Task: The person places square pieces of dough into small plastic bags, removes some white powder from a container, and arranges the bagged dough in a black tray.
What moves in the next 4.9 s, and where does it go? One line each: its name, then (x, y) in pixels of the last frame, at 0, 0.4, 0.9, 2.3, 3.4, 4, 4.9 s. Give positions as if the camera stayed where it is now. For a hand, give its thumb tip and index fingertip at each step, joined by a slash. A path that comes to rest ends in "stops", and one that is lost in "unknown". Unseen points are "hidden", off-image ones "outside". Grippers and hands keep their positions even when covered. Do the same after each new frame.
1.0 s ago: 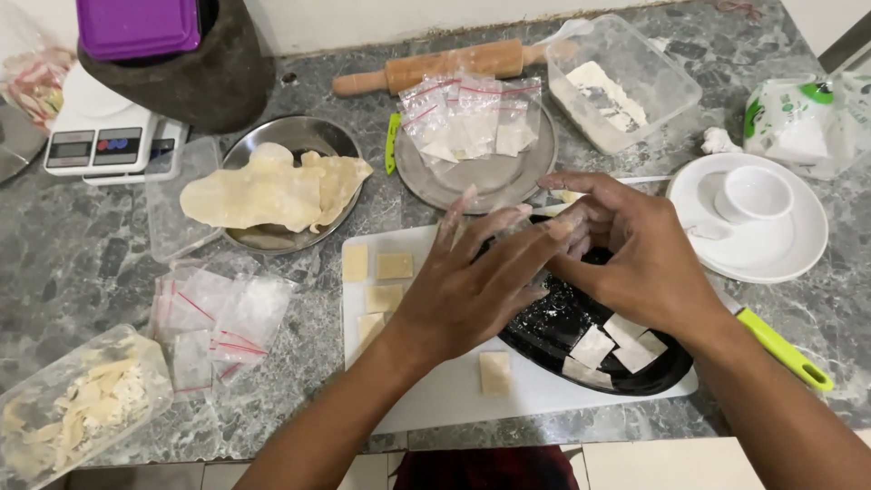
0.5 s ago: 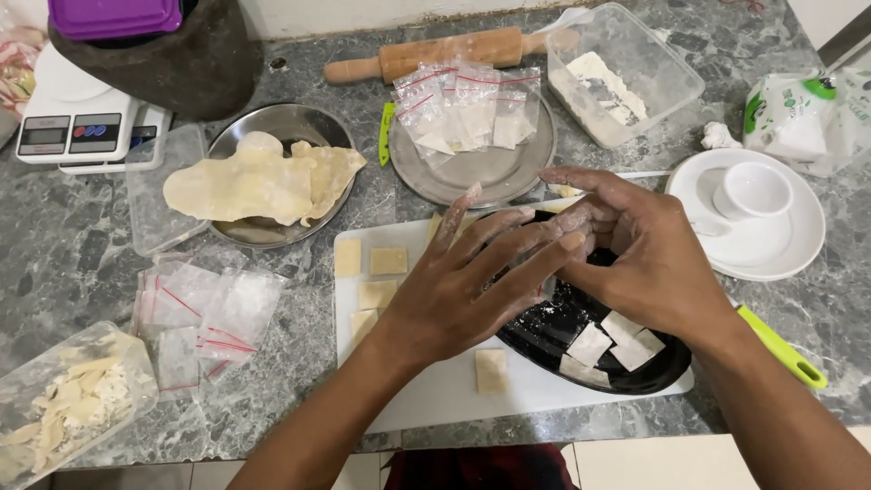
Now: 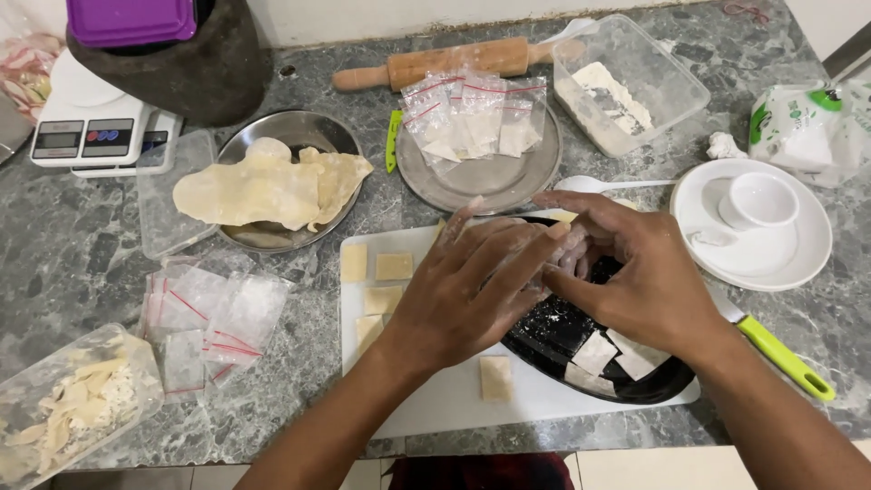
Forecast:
small clear zip bag with red seal: (542, 272) (514, 253) (517, 256) (521, 240) (534, 260) stops
left hand: (546, 284)/(555, 241) (538, 289)/(515, 213) (537, 285)/(523, 236) (530, 273)/(519, 232) (538, 284)/(525, 233) (530, 285)/(521, 236) (522, 285)/(514, 285)
right hand: (547, 271)/(536, 199) (578, 210)/(569, 192) (554, 252)/(544, 263) (544, 248)/(540, 267) (542, 261)/(539, 275) (544, 261)/(538, 275) (540, 273)/(532, 271)

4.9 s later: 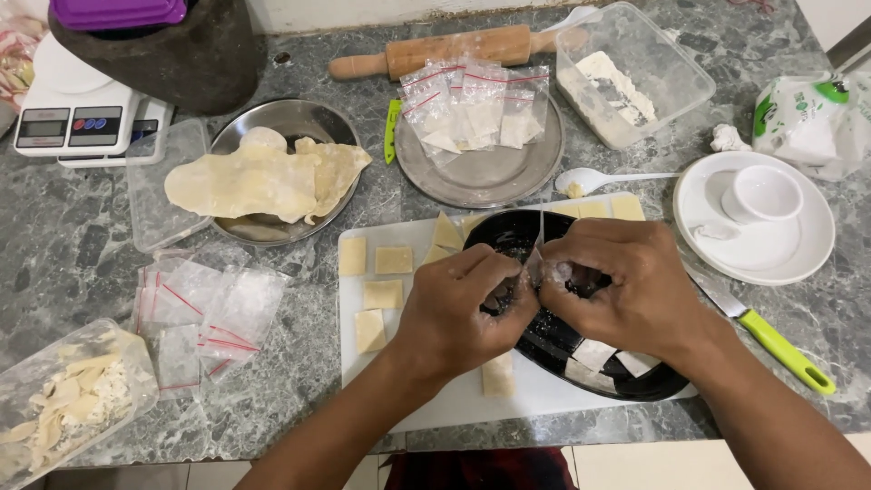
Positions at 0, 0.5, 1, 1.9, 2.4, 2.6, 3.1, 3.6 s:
small clear zip bag with red seal: (536, 248) (509, 238) (536, 239) (494, 216) (481, 224) (515, 244) (552, 261) (523, 261)
left hand: (526, 279)/(517, 279) (527, 280)/(529, 269) (528, 282)/(521, 283) (508, 259)/(501, 248) (515, 266)/(509, 271) (542, 292)/(535, 297) (506, 251)/(512, 244) (492, 237)/(491, 254)
right hand: (544, 267)/(536, 265) (538, 268)/(536, 271) (540, 279)/(548, 286) (527, 288)/(516, 252) (520, 291)/(501, 230) (543, 305)/(500, 223) (520, 301)/(511, 283) (521, 320)/(489, 283)

